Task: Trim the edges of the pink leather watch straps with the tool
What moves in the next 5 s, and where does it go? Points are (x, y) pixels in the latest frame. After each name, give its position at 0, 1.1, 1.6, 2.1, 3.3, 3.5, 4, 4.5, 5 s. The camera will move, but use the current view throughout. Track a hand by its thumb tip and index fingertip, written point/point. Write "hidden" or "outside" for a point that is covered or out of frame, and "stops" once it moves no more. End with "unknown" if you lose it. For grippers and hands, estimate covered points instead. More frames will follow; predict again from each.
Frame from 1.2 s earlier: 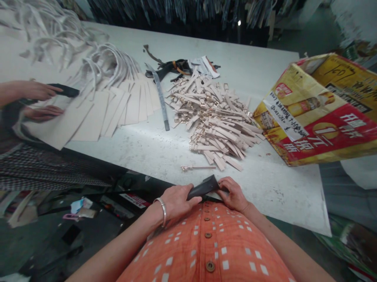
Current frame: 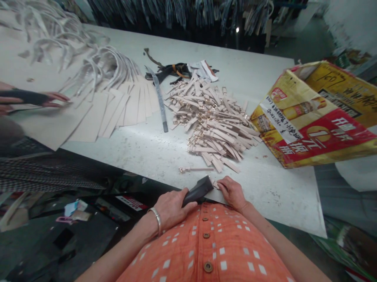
black handheld electric trimmer: (196, 192) (185, 191) (181, 195) (181, 195) (182, 187) (180, 188) (184, 187) (185, 185) (182, 186)
pink leather strap with clasp: (217, 186) (250, 159) hidden hidden hidden hidden hidden hidden hidden
pink leather strap with clasp: (197, 169) (197, 169) (197, 169) (194, 173) (204, 180) (202, 179) (207, 180) (207, 180) (204, 178)
left hand: (196, 203)/(188, 199) (181, 203)/(176, 197) (176, 209)/(173, 203) (177, 210)/(173, 207) (180, 199)/(175, 197) (177, 200)/(173, 199) (182, 199)/(176, 196) (184, 195)/(177, 190) (179, 197)/(174, 194)
right hand: (220, 185)/(217, 185) (246, 161)/(247, 158) (253, 142)/(253, 132) (201, 175)/(194, 171) (202, 181)/(201, 178) (201, 180)/(199, 176) (206, 182)/(204, 177) (207, 180)/(204, 181) (203, 179)/(202, 179)

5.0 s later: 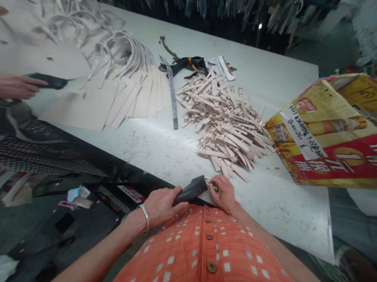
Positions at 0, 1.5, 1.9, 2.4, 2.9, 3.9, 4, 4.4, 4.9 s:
black handheld electric trimmer: (190, 191) (187, 192) (192, 191) (194, 190) (195, 190) (197, 190) (197, 192) (201, 197) (202, 204)
pink leather strap with clasp: (213, 185) (213, 185) (215, 189) (215, 188) (216, 188) (222, 189) stops
left hand: (187, 203)/(181, 198) (184, 205)/(179, 197) (189, 202)/(183, 194) (192, 201)/(185, 193) (193, 199)/(185, 194) (194, 201)/(186, 194) (194, 203)/(186, 195) (201, 211)/(189, 202) (202, 216)/(189, 207)
right hand: (212, 186)/(210, 185) (209, 188)/(209, 181) (214, 190)/(213, 188) (216, 188)/(213, 188) (218, 187)/(214, 186) (221, 190)/(216, 185) (221, 190)/(217, 186) (222, 192)/(218, 189) (221, 194)/(217, 189)

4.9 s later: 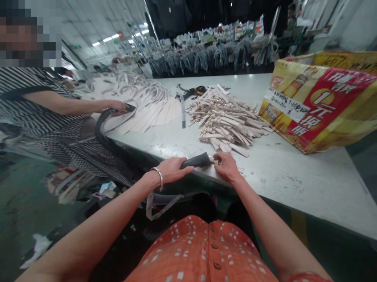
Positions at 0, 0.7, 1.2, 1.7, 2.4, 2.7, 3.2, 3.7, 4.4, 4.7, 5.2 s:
pink leather strap with clasp: (216, 161) (207, 157) (207, 158) (206, 161) (210, 166) (212, 164) (213, 165) (213, 167) (210, 165) stops
left hand: (194, 167)/(186, 168) (187, 166)/(183, 166) (188, 165)/(184, 165) (186, 166)/(183, 167) (187, 170)/(184, 166) (194, 171)/(189, 166) (197, 168)/(190, 165) (198, 169)/(192, 164) (189, 164)/(184, 164) (186, 166)/(182, 166) (187, 169)/(184, 166)
right hand: (217, 164)/(213, 159) (216, 164)/(210, 156) (216, 164)/(210, 155) (215, 164)/(211, 156) (215, 168)/(211, 163) (218, 169)/(214, 160) (222, 171)/(217, 153) (223, 171)/(217, 153) (218, 170)/(214, 157) (215, 169)/(213, 166) (215, 167)/(210, 166)

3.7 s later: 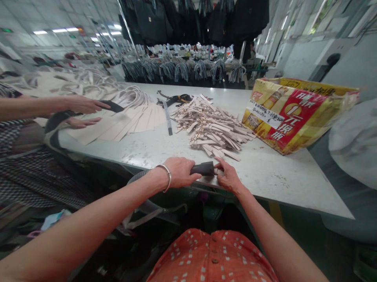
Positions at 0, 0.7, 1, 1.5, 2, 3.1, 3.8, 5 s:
black handheld electric trimmer: (201, 168) (193, 166) (189, 168) (192, 171) (202, 172) (199, 173) (174, 167) (174, 171)
pink leather strap with clasp: (218, 172) (215, 171) (213, 172) (213, 171) (220, 172) (220, 172) (264, 164) (281, 168)
left hand: (202, 176)/(191, 172) (190, 171)/(181, 173) (187, 175)/(179, 175) (189, 178)/(182, 175) (198, 181)/(189, 176) (196, 181)/(188, 176) (171, 175)/(166, 174) (170, 179)/(167, 179)
right hand: (221, 176)/(214, 158) (217, 176)/(212, 163) (214, 175)/(211, 172) (214, 173)/(208, 172) (220, 177)/(213, 159) (221, 177)/(214, 159) (266, 164)/(263, 159) (207, 163)/(204, 161)

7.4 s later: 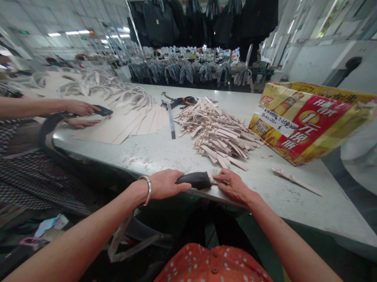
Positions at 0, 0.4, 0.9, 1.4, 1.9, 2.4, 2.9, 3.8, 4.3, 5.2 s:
black handheld electric trimmer: (194, 180) (195, 178) (197, 178) (196, 176) (198, 176) (200, 177) (200, 178) (209, 183) (210, 181) (198, 177)
pink leather strap with clasp: (219, 183) (222, 182) (221, 182) (221, 182) (222, 182) (225, 183) (228, 183) (238, 184) (239, 182) (232, 184)
left hand: (191, 186)/(182, 188) (192, 183)/(183, 184) (194, 184)/(184, 186) (194, 182)/(185, 186) (195, 183)/(185, 186) (196, 184)/(186, 186) (195, 184)/(186, 188) (207, 193)/(196, 187) (208, 190)/(197, 184) (193, 183)/(185, 184)
right hand: (221, 184)/(213, 183) (220, 185)/(215, 179) (216, 183)/(215, 183) (216, 181)/(219, 186) (218, 175)/(219, 179) (223, 179)/(218, 178) (224, 185)/(218, 179) (227, 181)/(216, 168) stops

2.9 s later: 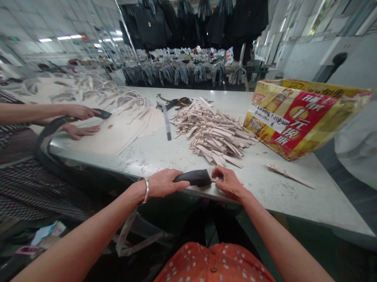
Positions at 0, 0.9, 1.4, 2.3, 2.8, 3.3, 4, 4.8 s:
black handheld electric trimmer: (194, 177) (203, 182) (204, 180) (192, 176) (195, 174) (190, 180) (186, 190) (178, 184)
pink leather strap with clasp: (217, 180) (226, 180) (227, 179) (221, 181) (220, 180) (218, 184) (219, 195) (257, 173)
left hand: (189, 183)/(181, 188) (201, 192)/(191, 187) (202, 189)/(192, 184) (188, 183)/(180, 184) (193, 182)/(185, 186) (186, 187)/(178, 192) (182, 197)/(175, 198) (175, 191)/(168, 197)
right hand: (219, 183)/(213, 178) (222, 179)/(211, 167) (223, 180)/(211, 165) (222, 179)/(211, 164) (218, 180)/(210, 167) (215, 181)/(212, 181) (215, 192)/(212, 194) (249, 169)/(249, 165)

